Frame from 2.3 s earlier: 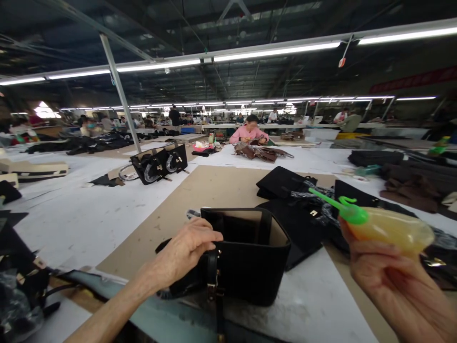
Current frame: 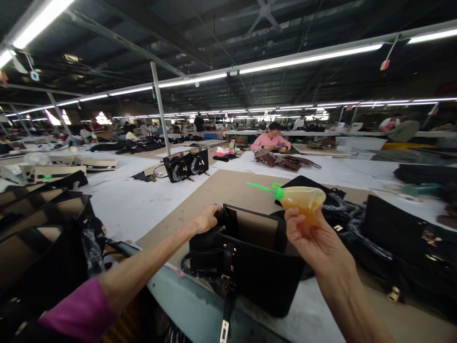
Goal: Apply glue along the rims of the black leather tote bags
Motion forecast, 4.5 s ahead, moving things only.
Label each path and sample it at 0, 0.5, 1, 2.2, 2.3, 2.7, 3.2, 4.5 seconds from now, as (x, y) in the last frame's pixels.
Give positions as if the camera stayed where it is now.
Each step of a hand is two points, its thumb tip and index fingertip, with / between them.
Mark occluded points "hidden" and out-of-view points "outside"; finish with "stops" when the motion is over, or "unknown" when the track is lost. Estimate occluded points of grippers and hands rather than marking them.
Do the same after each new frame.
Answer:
black leather tote bag: (250, 262) (255, 254) (257, 254) (217, 229) (214, 231) (218, 241) (220, 243) (220, 239)
glue bottle with green nozzle: (301, 203) (302, 200) (304, 202) (318, 218) (313, 218) (302, 213) (299, 211) (286, 257)
left hand: (217, 226)/(223, 222) (225, 213)/(227, 210) (235, 214)/(225, 205) (238, 195)/(243, 193) (238, 202)/(242, 201) (243, 210)/(248, 208) (245, 212)/(249, 211) (246, 214)/(251, 213)
right hand: (310, 209)/(300, 196) (306, 202)/(303, 198) (304, 204)/(303, 202) (325, 224)/(320, 218) (319, 222)/(316, 217) (308, 213)/(305, 205) (305, 212)/(302, 203) (290, 257)/(288, 248)

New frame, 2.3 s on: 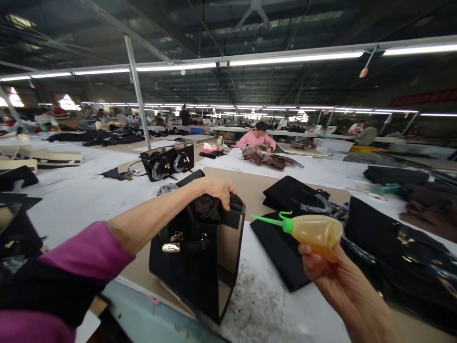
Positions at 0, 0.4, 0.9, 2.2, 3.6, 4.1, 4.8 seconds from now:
black leather tote bag: (198, 250) (202, 259) (204, 261) (205, 254) (197, 247) (191, 260) (186, 274)
glue bottle with green nozzle: (315, 233) (301, 226) (297, 224) (281, 276) (275, 273) (276, 278) (274, 286)
left hand: (227, 211)/(231, 209) (232, 219)/(237, 216) (234, 221)/(238, 219) (235, 223)/(240, 221) (230, 234)/(234, 234) (229, 247)/(232, 242) (226, 262)/(228, 256)
right hand: (328, 245)/(314, 229) (310, 229)/(303, 216) (306, 227)/(300, 213) (287, 278)/(282, 263) (282, 276)/(278, 263) (280, 278)/(278, 269) (278, 286)/(276, 276)

